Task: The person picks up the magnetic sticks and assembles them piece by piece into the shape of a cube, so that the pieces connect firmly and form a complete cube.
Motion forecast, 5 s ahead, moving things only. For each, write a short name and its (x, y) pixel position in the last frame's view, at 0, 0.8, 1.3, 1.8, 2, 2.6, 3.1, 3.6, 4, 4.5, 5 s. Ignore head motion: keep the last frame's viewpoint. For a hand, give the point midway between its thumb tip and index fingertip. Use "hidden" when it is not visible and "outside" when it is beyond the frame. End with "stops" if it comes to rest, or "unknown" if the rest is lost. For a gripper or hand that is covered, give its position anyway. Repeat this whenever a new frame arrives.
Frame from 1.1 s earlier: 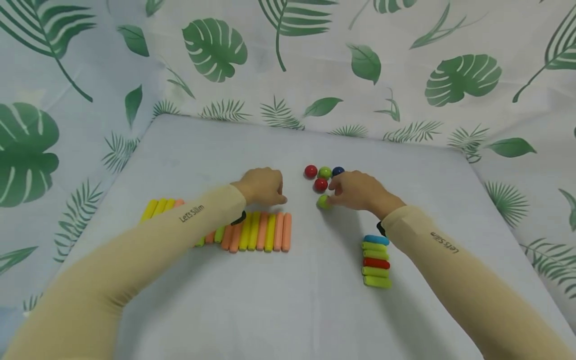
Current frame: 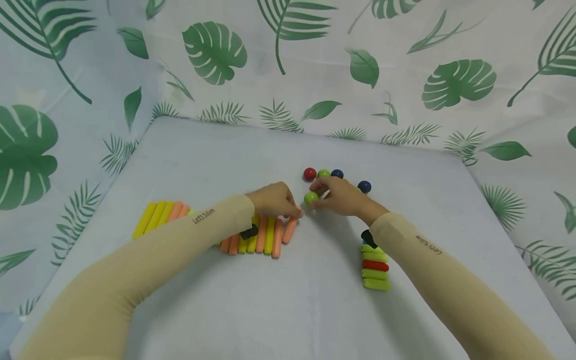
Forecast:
green magnetic ball: (311, 199) (297, 191) (288, 178) (286, 181) (286, 182) (293, 197) (289, 206) (292, 199) stops
long orange magnetic stick: (291, 228) (290, 219) (287, 200) (286, 204) (288, 208) (290, 225) (293, 230) (291, 228) (291, 229) (292, 229) (285, 226)
long orange magnetic stick: (278, 239) (278, 239) (278, 241) (288, 250) (289, 256) (313, 206) stops
red magnetic ball: (342, 187) (342, 187) (342, 187) (342, 187) (342, 187) hidden hidden (346, 189) (346, 198) (339, 206) (336, 205)
left hand: (307, 216) (307, 196) (297, 183) (297, 183) (299, 183) (305, 200) stops
right hand: (320, 199) (308, 190) (294, 232) (295, 242) (302, 248) (327, 210) (331, 201) (355, 190) (354, 201) (345, 207) (343, 206)

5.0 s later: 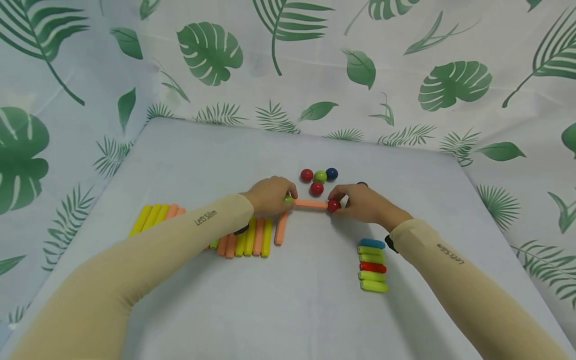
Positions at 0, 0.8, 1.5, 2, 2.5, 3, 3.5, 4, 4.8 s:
long yellow magnetic stick: (266, 238) (266, 238) (272, 243) (297, 287) (319, 245) (333, 234) (334, 231) (333, 225) (333, 225)
green magnetic ball: (358, 198) (358, 198) (358, 198) (358, 198) (358, 198) (358, 198) (358, 198) (359, 200) (287, 252)
right hand: (340, 207) (331, 209) (286, 265) (304, 276) (332, 249) (345, 238) (348, 233) (369, 200) (293, 251)

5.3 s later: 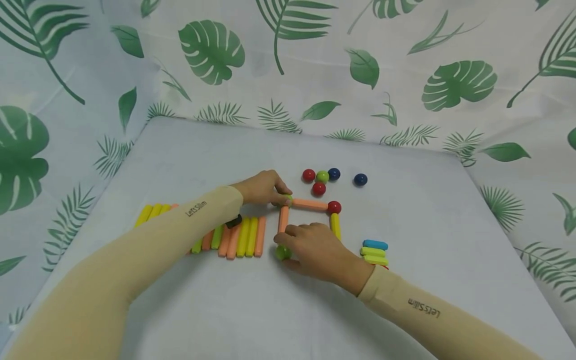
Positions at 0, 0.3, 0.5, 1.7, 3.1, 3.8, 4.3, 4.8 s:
red magnetic ball: (319, 188) (319, 188) (319, 188) (325, 190) (344, 257) (339, 258) stops
long orange magnetic stick: (260, 236) (260, 236) (260, 236) (260, 236) (260, 236) (260, 236) (261, 231) (260, 260)
right hand: (290, 253) (292, 245) (301, 221) (330, 193) (352, 237) (344, 250) (276, 260) (273, 276)

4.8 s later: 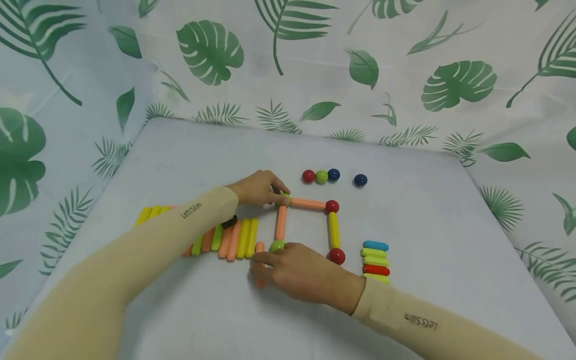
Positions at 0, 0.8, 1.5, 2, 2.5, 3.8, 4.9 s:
long orange magnetic stick: (260, 262) (295, 280) (303, 252) (306, 254) (314, 258) stops
short blue magnetic stick: (376, 245) (376, 245) (376, 245) hidden hidden (337, 209) hidden
left hand: (299, 199) (301, 199) (295, 252) (298, 249) (296, 250) (297, 199) (295, 199)
right hand: (273, 278) (304, 282) (311, 254) (322, 245) (341, 262) (350, 218) (282, 231)

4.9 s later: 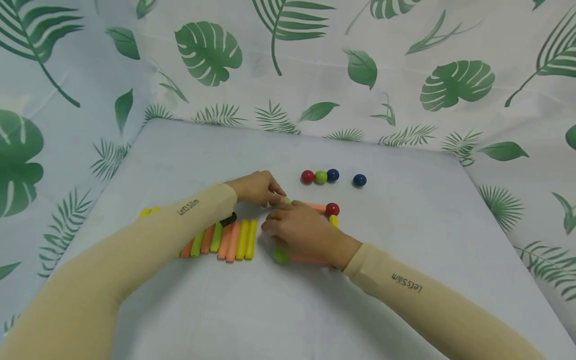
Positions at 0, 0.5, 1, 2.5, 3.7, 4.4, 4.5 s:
long yellow magnetic stick: (251, 239) (250, 250) (252, 282) (313, 235) (318, 240) stops
right hand: (281, 232) (266, 264) (265, 276) (323, 237) (351, 266) (294, 257) (288, 257)

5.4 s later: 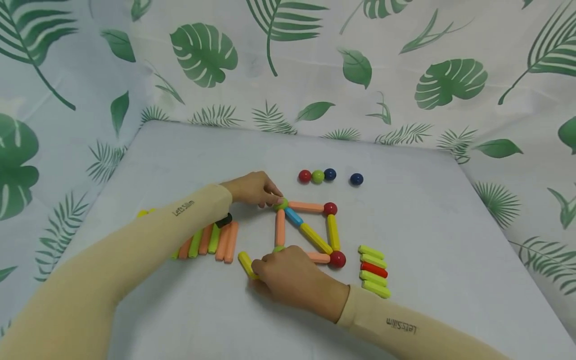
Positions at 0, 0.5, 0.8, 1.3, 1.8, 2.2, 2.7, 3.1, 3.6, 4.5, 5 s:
long yellow magnetic stick: (248, 267) (254, 300) (272, 240) (283, 238) stops
dark blue magnetic ball: (356, 179) (356, 179) (356, 179) (356, 179) (355, 180) (356, 184) (323, 189) (289, 222) stops
long orange magnetic stick: (231, 242) (231, 242) (231, 242) (231, 242) (231, 242) (231, 242) (231, 242) (231, 242) (231, 242) (230, 258) (247, 313)
left hand: (292, 200) (292, 200) (292, 200) (285, 241) (293, 243) (293, 245) (293, 245) (293, 245) (303, 218) stops
right hand: (267, 281) (275, 303) (285, 251) (296, 246) (365, 177) (366, 186) (333, 191) (299, 226) (302, 236) (245, 287) (262, 303)

